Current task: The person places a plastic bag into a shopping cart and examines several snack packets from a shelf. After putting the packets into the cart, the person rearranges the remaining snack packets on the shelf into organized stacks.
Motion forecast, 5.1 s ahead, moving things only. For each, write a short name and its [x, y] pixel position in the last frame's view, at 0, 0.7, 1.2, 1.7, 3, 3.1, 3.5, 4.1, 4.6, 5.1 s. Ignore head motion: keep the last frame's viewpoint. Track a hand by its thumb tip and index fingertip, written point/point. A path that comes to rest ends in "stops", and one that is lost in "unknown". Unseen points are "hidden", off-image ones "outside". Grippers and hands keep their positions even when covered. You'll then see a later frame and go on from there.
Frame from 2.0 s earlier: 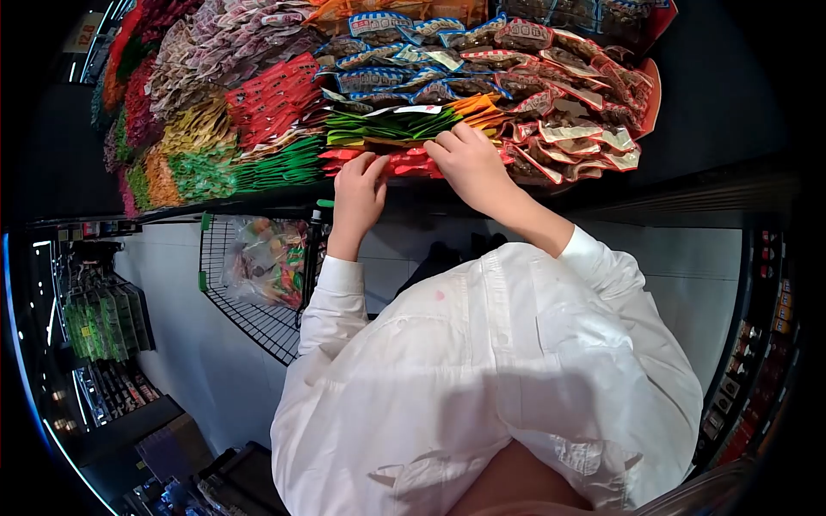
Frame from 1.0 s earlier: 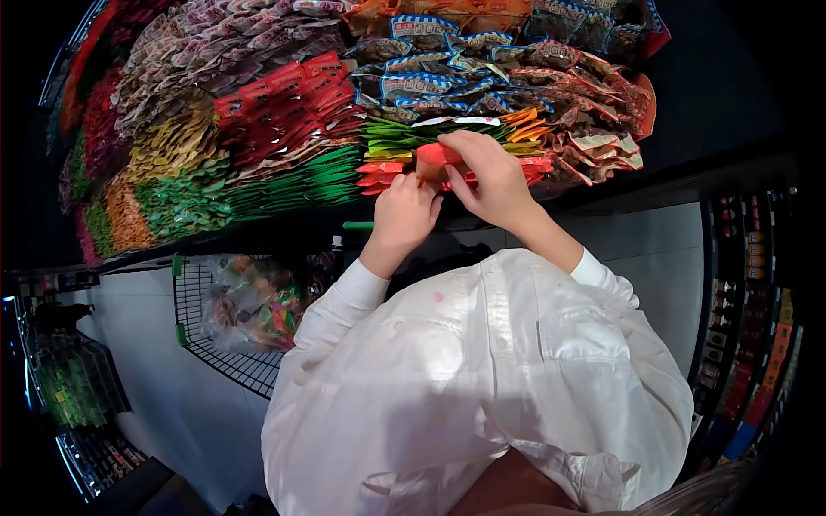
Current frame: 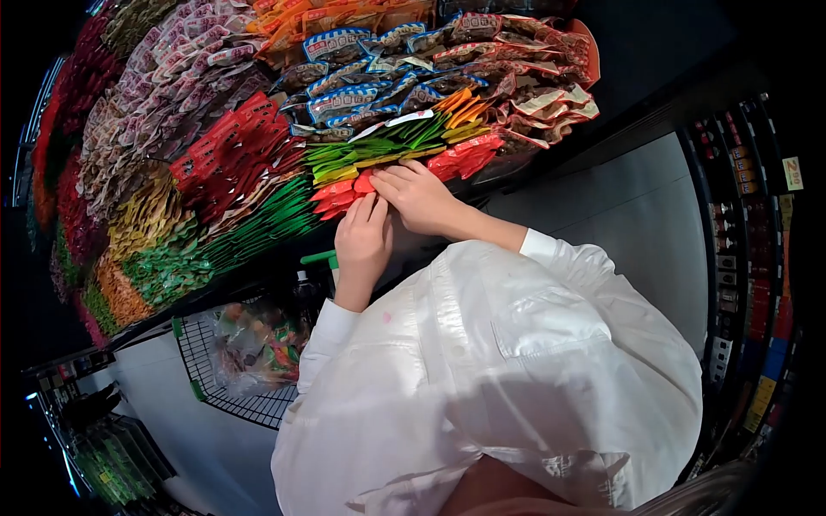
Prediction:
left hand: [386, 219]/[383, 194] [399, 200]/[392, 168] [449, 191]/[449, 158] [440, 175]/[443, 151] [443, 166]/[443, 144] [414, 140]/[411, 117] [402, 119]/[400, 114] [487, 101]/[492, 81] [496, 99]/[504, 85] [529, 93]/[537, 83]
right hand: [393, 201]/[377, 180] [473, 168]/[465, 145] [478, 182]/[473, 148] [468, 176]/[467, 146] [484, 169]/[482, 143] [484, 169]/[483, 143] [481, 165]/[480, 139] [544, 111]/[546, 97] [541, 117]/[545, 107] [558, 88]/[539, 72]

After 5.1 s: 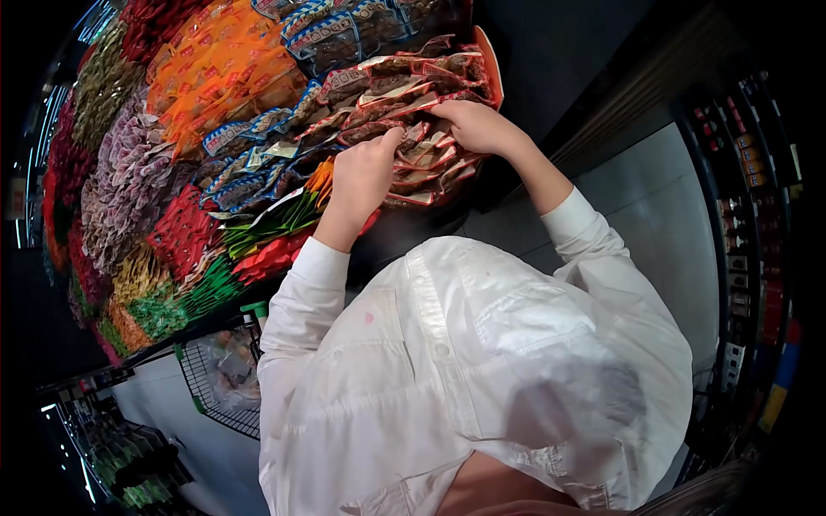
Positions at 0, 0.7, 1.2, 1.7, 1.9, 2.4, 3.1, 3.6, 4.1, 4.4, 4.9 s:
left hand: [390, 151]/[400, 135] [422, 116]/[431, 104] [410, 108]/[420, 96] [416, 120]/[421, 110] [415, 122]/[420, 111] [406, 121]/[416, 102] [417, 123]/[438, 103] [410, 133]/[397, 113] [423, 128]/[398, 116] [416, 125]/[394, 103] [365, 139]/[357, 111]
right hand: [451, 122]/[429, 108] [454, 88]/[414, 83] [442, 82]/[410, 79] [454, 103]/[422, 90] [447, 116]/[427, 95] [454, 94]/[426, 75] [454, 136]/[451, 123] [493, 47]/[475, 35] [481, 60]/[467, 75] [411, 88]/[404, 78] [425, 96]/[424, 88]

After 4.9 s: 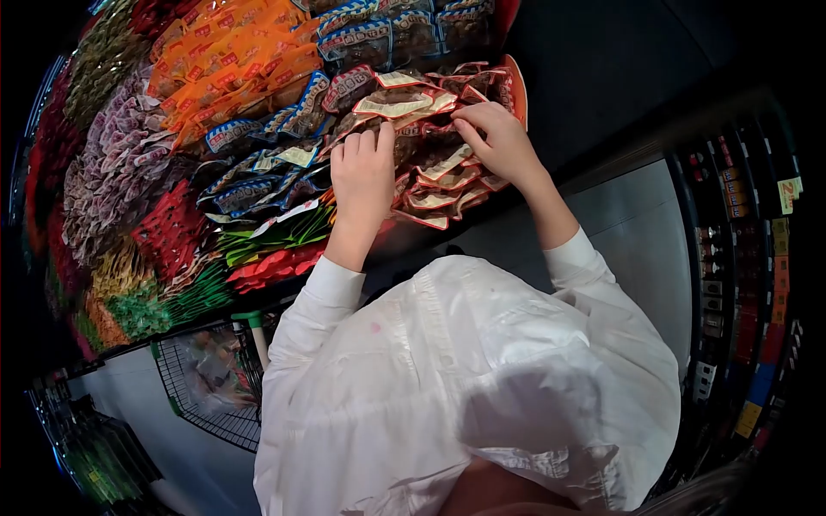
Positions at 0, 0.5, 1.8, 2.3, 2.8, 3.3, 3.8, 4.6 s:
left hand: [388, 156]/[386, 127] [375, 148]/[378, 136] [402, 167]/[405, 148] [379, 149]/[352, 137] [368, 125]/[362, 126] [391, 95]/[379, 101] [428, 85]/[416, 70] [427, 103]/[424, 80]
right hand: [459, 124]/[457, 114] [421, 154]/[414, 132] [455, 113]/[446, 97] [356, 106]/[355, 99] [374, 132]/[368, 128] [472, 53]/[465, 43] [461, 100]/[472, 98] [454, 97]/[475, 89]

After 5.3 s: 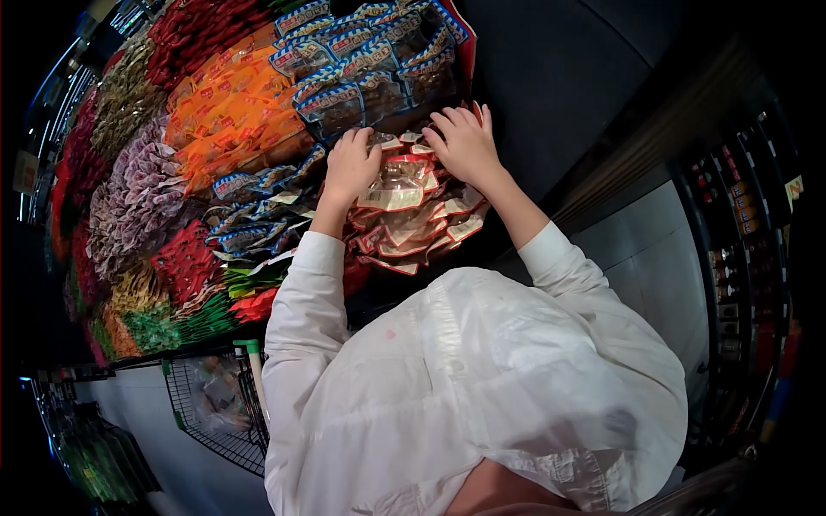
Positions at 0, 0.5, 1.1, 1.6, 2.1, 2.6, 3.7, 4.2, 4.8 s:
red-and-cream snack pouch: hidden hidden [404, 180] [392, 159] [381, 132] [403, 125] [369, 121] [357, 146] [354, 156]
left hand: [378, 144]/[372, 126] [383, 160]/[379, 140] [383, 159]/[377, 136] [401, 197]/[408, 172] [373, 139]/[381, 123] [400, 134]/[406, 117] [356, 134]/[360, 117] [346, 154]/[342, 153] [357, 169]/[356, 149]
right hand: [427, 134]/[435, 116] [420, 137]/[434, 137] [487, 129]/[480, 137] [475, 152]/[469, 137] [453, 155]/[445, 142] [476, 162]/[469, 150] [493, 157]/[485, 145] [448, 150]/[440, 139] [426, 109]/[421, 99]

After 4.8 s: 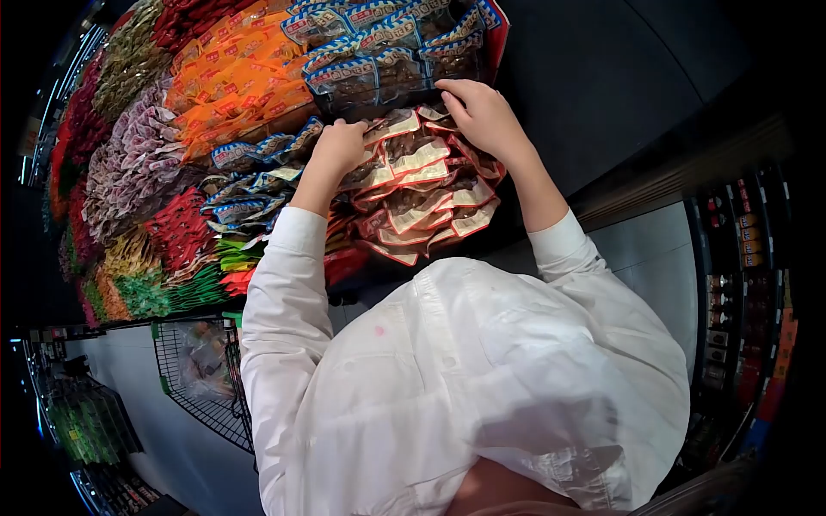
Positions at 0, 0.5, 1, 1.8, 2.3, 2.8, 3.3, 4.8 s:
shopping cart with green trim: [201, 372] [201, 372] [201, 372] [201, 372] [198, 408] [182, 392] [173, 382] [153, 371]
left hand: [365, 147]/[365, 126] [378, 132]/[364, 111] [379, 184]/[372, 146] [251, 358]/[230, 347] [265, 382]/[248, 365] [252, 374]/[247, 361] [225, 371]/[233, 375] [235, 253]/[227, 241]
right hand: [446, 95]/[441, 83] [506, 82]/[503, 66] [475, 148]/[482, 150] [326, 262]/[329, 275] [229, 373]/[221, 360] [219, 360]/[232, 351] [204, 360]/[209, 355] [294, 280]/[290, 266]

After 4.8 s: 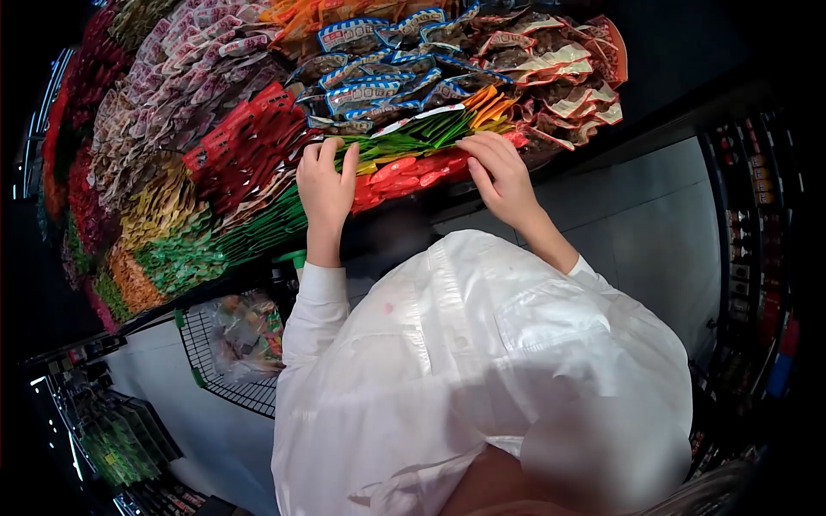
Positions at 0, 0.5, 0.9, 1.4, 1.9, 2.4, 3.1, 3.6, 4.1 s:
left hand: [354, 150]/[338, 138] [341, 142]/[325, 129] [352, 149]/[343, 143] [388, 153]/[374, 133] [385, 141]/[369, 147] [412, 152]/[393, 132] [406, 144]/[388, 141] [402, 151]/[383, 133] [382, 151]/[360, 142]
right hand: [471, 161]/[465, 144] [420, 168]/[411, 142] [426, 135]/[419, 111] [420, 142]/[425, 125] [431, 126]/[447, 116] [426, 129]/[444, 122] [422, 135]/[428, 117] [427, 132]/[430, 115] [440, 132]/[442, 116]

